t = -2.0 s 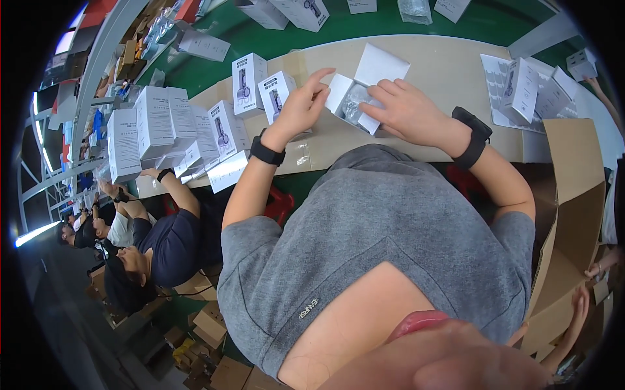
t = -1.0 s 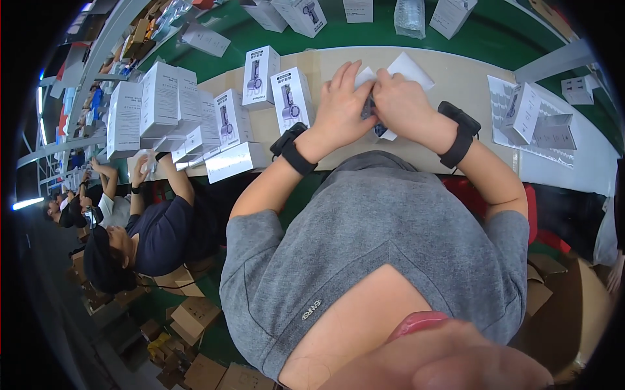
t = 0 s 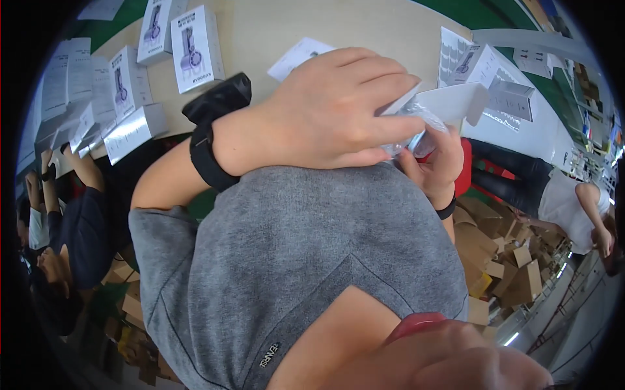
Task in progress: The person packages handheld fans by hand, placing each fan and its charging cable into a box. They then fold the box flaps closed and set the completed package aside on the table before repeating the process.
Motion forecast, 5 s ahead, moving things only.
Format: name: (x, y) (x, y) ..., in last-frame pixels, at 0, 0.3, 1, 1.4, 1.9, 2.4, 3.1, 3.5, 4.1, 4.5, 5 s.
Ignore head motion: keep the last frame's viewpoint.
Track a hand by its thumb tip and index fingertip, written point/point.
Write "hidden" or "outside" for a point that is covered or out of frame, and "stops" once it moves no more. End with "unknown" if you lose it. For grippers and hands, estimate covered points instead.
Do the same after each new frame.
white fan box: (405, 115) (391, 129) (333, 68) (313, 46) outside outside outside outside stops
bubble-wrapped blue fan: (416, 139) (424, 143) (378, 26) outside outside outside stops
white fan box: (196, 49) (196, 49) (196, 49) (196, 49) (196, 49) (196, 49) (191, 57) (237, 82) (267, 35) (289, 44) (350, 29)
left hand: (379, 148)/(423, 119) (369, 158)/(430, 92) (353, 79)/outside (302, 23)/outside unknown
right hand: (393, 142)/(425, 119) (388, 135)/(424, 112) (396, 12)/outside unknown

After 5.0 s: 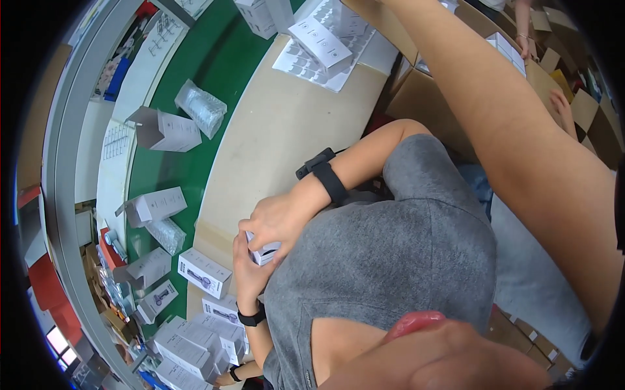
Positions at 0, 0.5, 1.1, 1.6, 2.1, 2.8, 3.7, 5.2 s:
white fan box: (262, 250) (221, 257) (211, 288) (222, 317) (226, 325) (230, 331) (221, 378) (180, 331)
bubble-wrapped blue fan: hidden hidden (236, 254) (236, 254) (246, 261) (244, 265) (236, 320) hidden
white fan box: (265, 345) (265, 345) (265, 345) (265, 345) (265, 345) (265, 345) (265, 345) (260, 333)
left hand: (280, 255)/(244, 225) (236, 285)/(197, 253) (195, 303)/(203, 298) (208, 325)/(200, 322) (226, 337)/(222, 336) (230, 339)/(221, 335) (220, 384)/(208, 379) (254, 348)/(232, 350)
right hand: (276, 250)/(263, 244) (206, 269)/(200, 261) (194, 272)/(187, 266) (236, 326)/(229, 326) (225, 332)/(225, 328) (226, 338)/(227, 337) (218, 380)/(214, 383) outside

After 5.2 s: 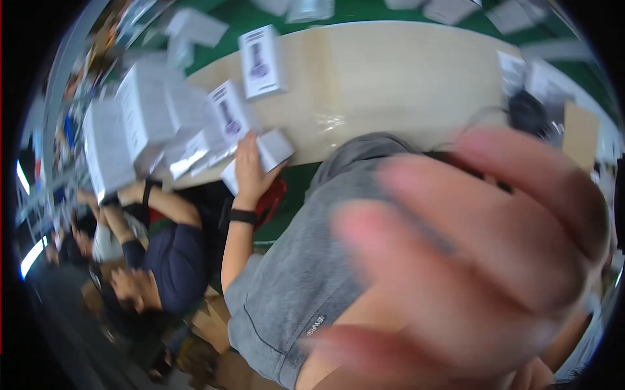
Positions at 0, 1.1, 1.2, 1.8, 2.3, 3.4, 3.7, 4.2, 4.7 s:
white fan box: (262, 159) (274, 260) (273, 270) (308, 181) (322, 170) (273, 157) (280, 181) (301, 199) (283, 259)
bubble-wrapped blue fan: hidden hidden hidden hidden hidden (299, 124) (299, 124) (333, 141) (309, 144)
left hand: (284, 163)/(259, 136) (298, 220)/(302, 112) (290, 223)/(306, 115) (342, 145)/(338, 88) (346, 151)/(353, 103) (283, 116)/(286, 127) (282, 136)/(281, 134) (316, 154)/(323, 140) (300, 171)/(302, 149)
right hand: (458, 345)/(466, 311) (360, 193)/(302, 154) (362, 197)/(298, 168) (383, 117)/(365, 73) (384, 130)/(371, 97) (326, 155)/(311, 151) (350, 161)/(338, 156) (350, 175)/(340, 172) (346, 199)/(333, 188)

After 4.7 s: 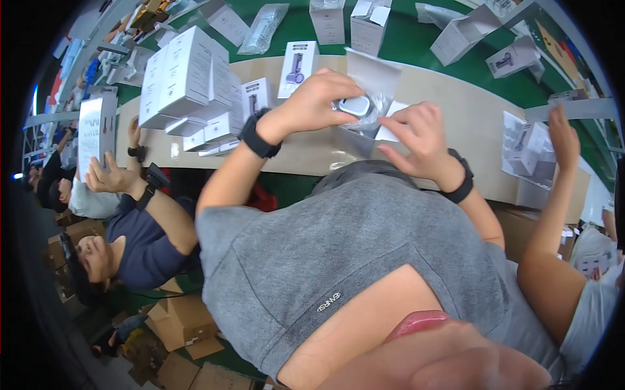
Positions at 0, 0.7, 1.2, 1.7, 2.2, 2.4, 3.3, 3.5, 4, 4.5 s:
white fan box: (366, 122) (384, 75) (421, 43) (439, 61) (385, 66) (394, 69) (534, 0) hidden (513, 9) outside
bubble-wrapped blue fan: (359, 107) (333, 118) (324, 110) (349, 99) (368, 91) (452, 47) (477, 66) stops
left hand: (348, 123)/(357, 103) (352, 122)/(347, 83) (351, 109)/(341, 71) (369, 80)/(356, 42) (386, 99)/(377, 66) (387, 104)/(376, 66) (497, 4)/outside (519, 13)/outside (410, 10)/outside (301, 90)/(267, 74)
right hand: (386, 147)/(383, 127) (386, 123)/(373, 105) (395, 113)/(392, 98) (388, 92)/(392, 71) (383, 69)/(387, 53) (503, 11)/(492, 5) (518, 46)/(523, 31) (522, 40)/(521, 22) (496, 18)/(510, 15) (383, 62)/(394, 39)

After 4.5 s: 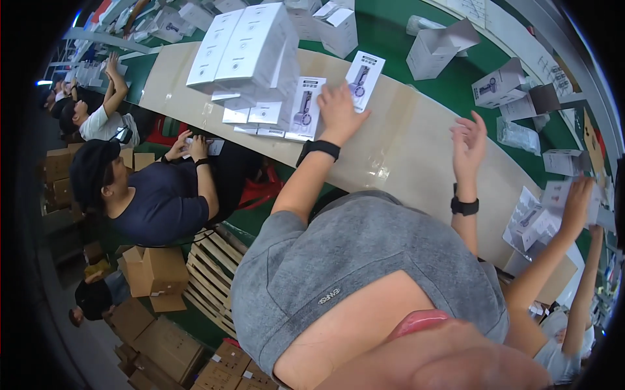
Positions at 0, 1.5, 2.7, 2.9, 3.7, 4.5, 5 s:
white fan box: (362, 81) (372, 160) (409, 146) (412, 150) (413, 153) (422, 198) (428, 212)
bubble-wrapped blue fan: hidden hidden (429, 153) (429, 153) (410, 156) (450, 191) (485, 215)
left hand: (372, 111)/(346, 81) (404, 180)/(408, 131) (413, 138)/(410, 137) (428, 149)/(431, 137) (393, 173)/(398, 170) (434, 229)/(448, 184) (446, 236)/(468, 200)
right hand: (461, 127)/(478, 112) (437, 171)/(429, 155) (451, 178)/(454, 168) (451, 192)/(455, 182) (421, 172)/(414, 162) (452, 216)/(452, 190) (503, 243)/(511, 219)

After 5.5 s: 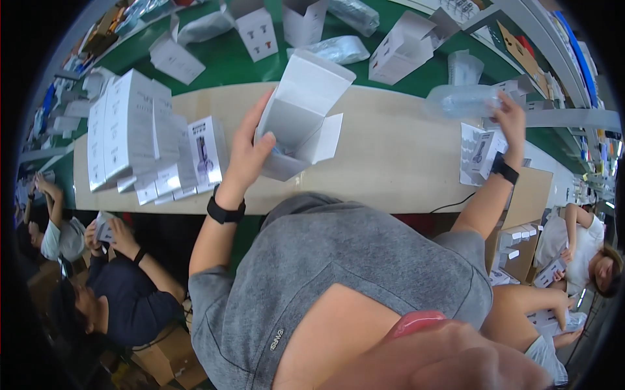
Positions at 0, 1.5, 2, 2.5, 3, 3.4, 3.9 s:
white fan box: (296, 127) (436, 36) (483, 70) (483, 70) (483, 70) (483, 70) hidden
bubble-wrapped blue fan: (463, 101) (464, 83) stops
white fan box: (207, 152) (207, 152) (238, 147) (337, 198) (320, 183) (336, 201) (342, 219)
left hand: (282, 136)/(275, 101) (278, 177)/(260, 149) (292, 183)/(271, 152) (374, 246)/(343, 208) (405, 236)/(383, 175) (407, 246)/(402, 191) unknown
right hand: (493, 103)/(497, 92) (446, 29)/(460, 29) (420, 115)/(421, 93) (381, 257)/(366, 223) (431, 210)/(425, 180) (433, 225)/(415, 204) (431, 239)/(409, 220)

